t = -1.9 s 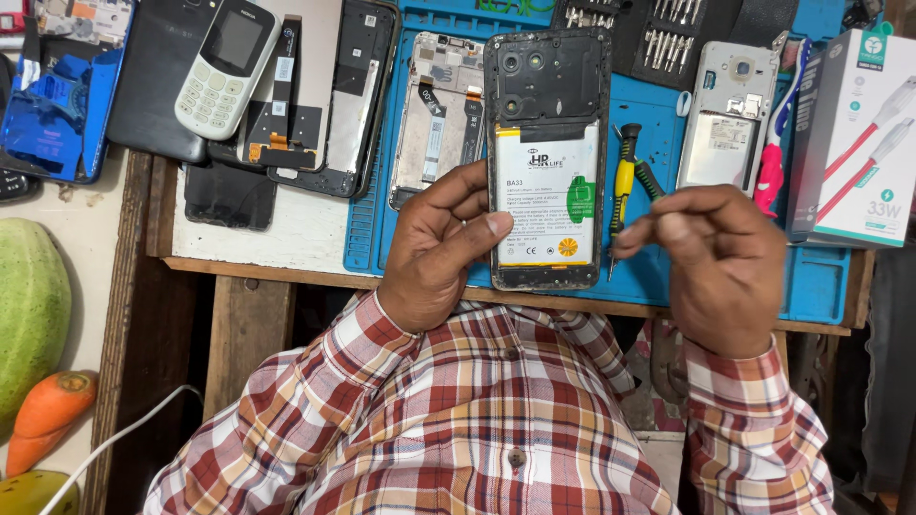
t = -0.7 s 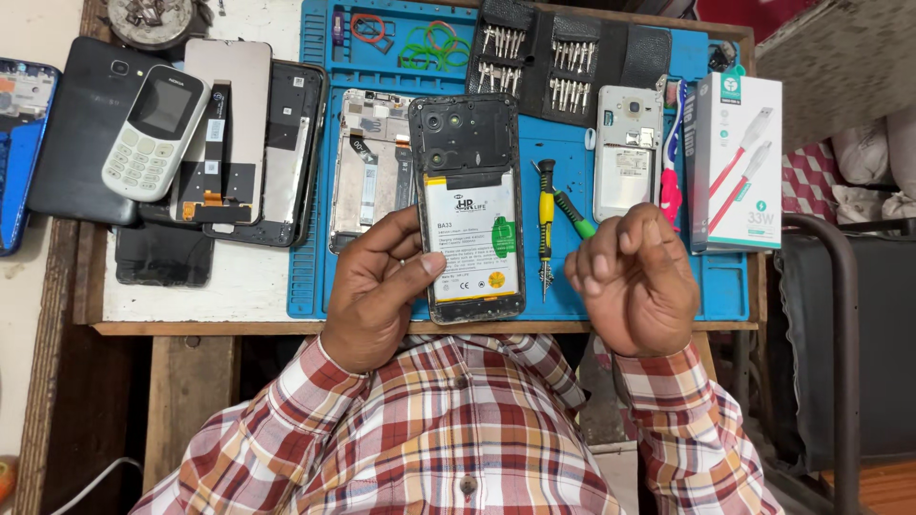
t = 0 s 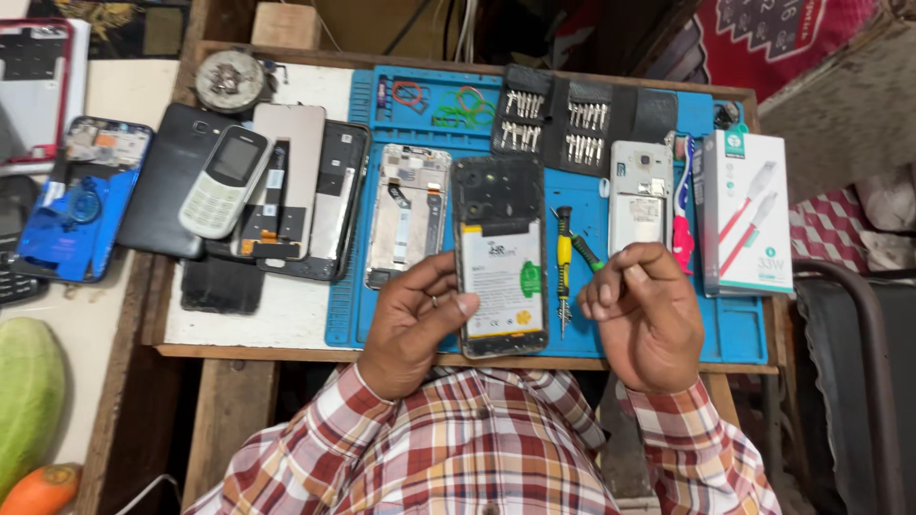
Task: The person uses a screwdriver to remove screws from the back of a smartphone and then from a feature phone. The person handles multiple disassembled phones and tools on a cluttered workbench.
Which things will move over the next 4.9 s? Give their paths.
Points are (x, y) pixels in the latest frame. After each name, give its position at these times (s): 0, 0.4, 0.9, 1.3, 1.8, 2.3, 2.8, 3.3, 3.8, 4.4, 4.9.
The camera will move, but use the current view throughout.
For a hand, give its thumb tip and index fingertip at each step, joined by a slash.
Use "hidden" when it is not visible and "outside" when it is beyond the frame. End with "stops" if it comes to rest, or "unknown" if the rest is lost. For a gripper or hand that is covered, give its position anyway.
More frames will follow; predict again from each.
black smartphone with exposed battery: (501, 256) (517, 273) (530, 291) (501, 285) (454, 285) (469, 272) (488, 275) (483, 276) (483, 276) (528, 259) (529, 256)
left hand: (470, 299)/(483, 255) (481, 317)/(496, 272) (492, 333)/(504, 288) (481, 321)/(478, 238) (423, 279)/(491, 276) (408, 278)/(493, 283) (424, 280)/(495, 282) (417, 270)/(489, 278) (421, 299)/(495, 275) (482, 302)/(498, 261) (483, 302)/(495, 264)
right hand: (642, 266)/(623, 262) (607, 302)/(603, 324) (553, 316)/(554, 270) (530, 402)/(515, 292) (470, 411)/(466, 351) (481, 383)/(482, 351) (471, 392)/(483, 350) (464, 388)/(474, 348) (471, 400)/(487, 355) (557, 311)/(546, 275) (557, 307)/(548, 275)

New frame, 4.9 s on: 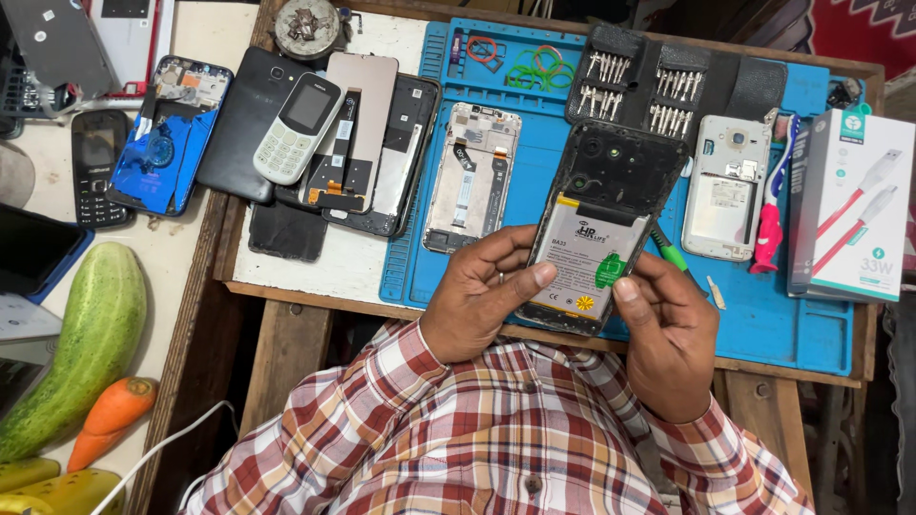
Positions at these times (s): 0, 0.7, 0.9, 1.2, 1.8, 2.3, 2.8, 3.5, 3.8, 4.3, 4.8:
black smartphone with exposed battery: (601, 229) (588, 239) (570, 254) (567, 256) (524, 234) (537, 203) (557, 214) (561, 227) (519, 242) (513, 246) (527, 256)
left hand: (547, 270)/(563, 233) (547, 274)/(553, 258) (528, 253)/(546, 256) (520, 246)/(540, 264) (468, 208)/(517, 211) (520, 243)/(524, 200) (538, 259)/(544, 219) (539, 266)/(535, 190) (511, 246)/(565, 226) (476, 223)/(552, 222) (492, 262)/(567, 267)
right hand: (625, 285)/(618, 251) (620, 290)/(608, 256) (612, 296)/(599, 265) (611, 297)/(596, 266) (708, 263)/(687, 245) (645, 276)/(655, 247) (610, 297)/(616, 250) (577, 344)/(597, 264) (519, 385)/(520, 322) (517, 380)/(512, 339) (529, 354)/(533, 330)

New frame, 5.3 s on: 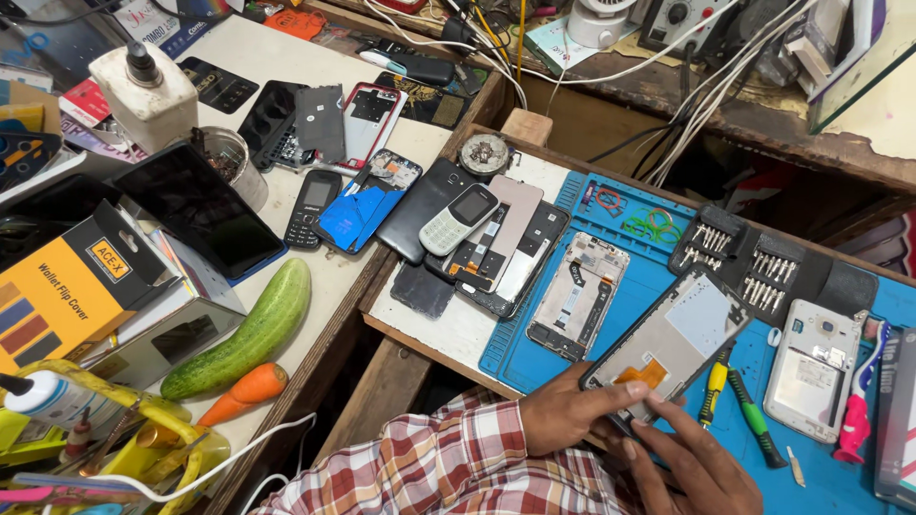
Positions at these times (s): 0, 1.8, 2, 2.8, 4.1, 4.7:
white Nokia feature phone: (458, 219) (458, 219) (458, 219) (448, 221) (457, 199) (676, 427)

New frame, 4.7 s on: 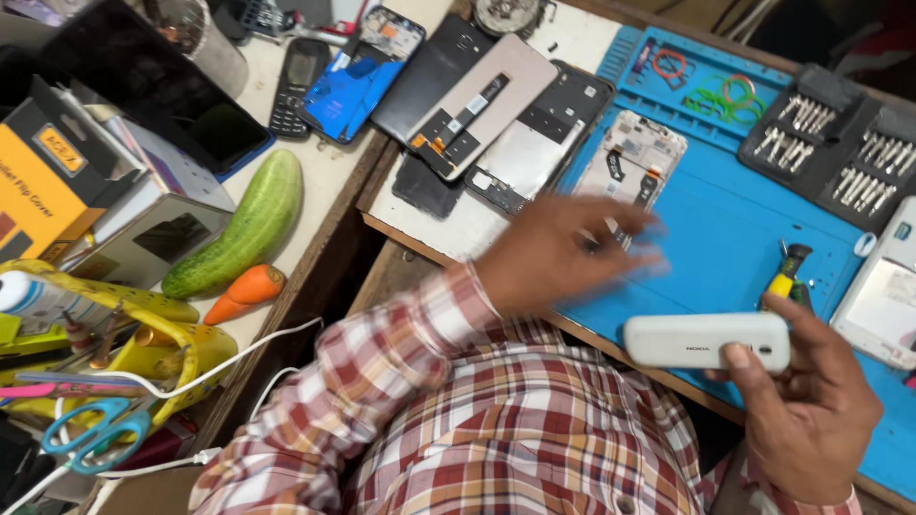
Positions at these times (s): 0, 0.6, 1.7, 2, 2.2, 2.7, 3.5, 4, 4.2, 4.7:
white Nokia feature phone: (706, 343) (714, 326) (670, 432) (652, 416) (661, 419) (678, 331) (688, 319) (684, 320) (676, 285) (657, 292)
left hand: (645, 260)/(650, 226) (596, 294)/(601, 257) (602, 460)/(600, 422) (611, 460)/(648, 382) (622, 464)/(671, 391) (627, 305)/(672, 342) (674, 387)/(691, 274) (679, 384)/(689, 263) (677, 327)/(677, 239) (683, 293)/(659, 212)
right hand: (737, 346)/(777, 304) (729, 339)/(784, 294) (699, 446)/(699, 401) (690, 440)/(691, 387) (691, 445)/(703, 393) (761, 346)/(760, 311) (700, 360)/(721, 314) (697, 358)/(725, 305) (655, 373)/(695, 315) (662, 360)/(692, 319)

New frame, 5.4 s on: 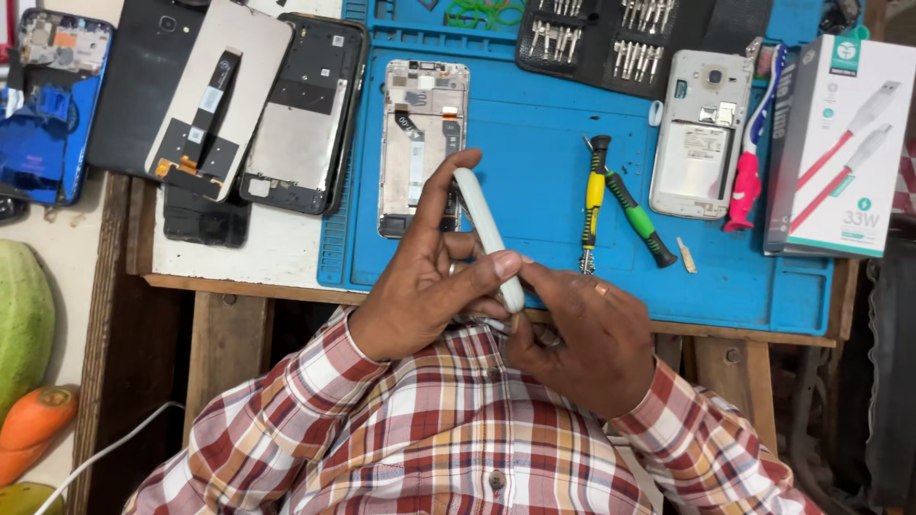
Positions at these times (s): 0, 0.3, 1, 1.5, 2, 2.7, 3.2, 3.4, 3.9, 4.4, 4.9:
white Nokia feature phone: (488, 240) (495, 240) (487, 234) (507, 245) (517, 238) (513, 238) (510, 238) (513, 237) (511, 239) (509, 221) (512, 240)
white feature phone back cover: hidden (515, 222) (772, 166) (724, 169) (694, 176) stops
green and black screwdriver: (638, 219) (638, 219) (638, 219) (638, 219) (638, 219) (638, 219) (638, 219) (638, 219) (643, 232) (811, 226) (804, 229)
white 33W charging cable box: (842, 147) (842, 147) (842, 147) (842, 147) (857, 154) (850, 155) (821, 141) stops
left hand: (507, 255)/(469, 148) (515, 264)/(468, 147) (495, 266)/(467, 156) (531, 318)/(475, 153) (518, 312)/(486, 177) (518, 306)/(507, 208) (514, 308)/(514, 214) (517, 309)/(518, 222) (530, 310)/(524, 261) (600, 325)/(614, 260) (542, 293)/(534, 221)
right hand: (520, 309)/(528, 262) (559, 279)/(564, 237) (827, 209)/(828, 194) (792, 196)/(796, 199) (823, 215)/outside (740, 255)/(859, 162) (698, 259)/(776, 204) (628, 279)/(664, 246) (642, 253)/(676, 249) (825, 248)/(835, 254) (869, 245)/(806, 263)

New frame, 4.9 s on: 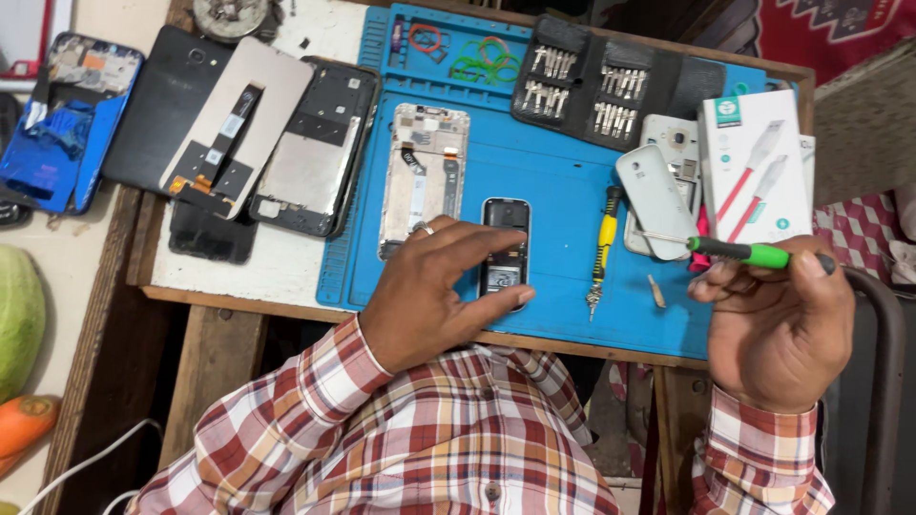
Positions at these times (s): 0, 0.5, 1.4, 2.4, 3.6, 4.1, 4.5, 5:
white Nokia feature phone: (504, 253) (501, 247) (509, 248) (526, 254) (529, 266) stops
green and black screwdriver: (756, 255) (636, 274) (674, 260) (676, 257) (671, 253) (653, 256) (640, 259) (646, 250)
left hand: (530, 300)/(523, 238) (494, 268)/(520, 258) (508, 321)/(500, 271) (497, 307)/(494, 263) (511, 299)/(501, 261) stops
right hand: (806, 265)/(757, 281) (668, 280)/(653, 274) (690, 266)/(739, 232) (682, 265)/(754, 241) (680, 258)/(744, 234) (652, 267)/(709, 236) (608, 268)/(684, 238) (612, 268)/(701, 236)

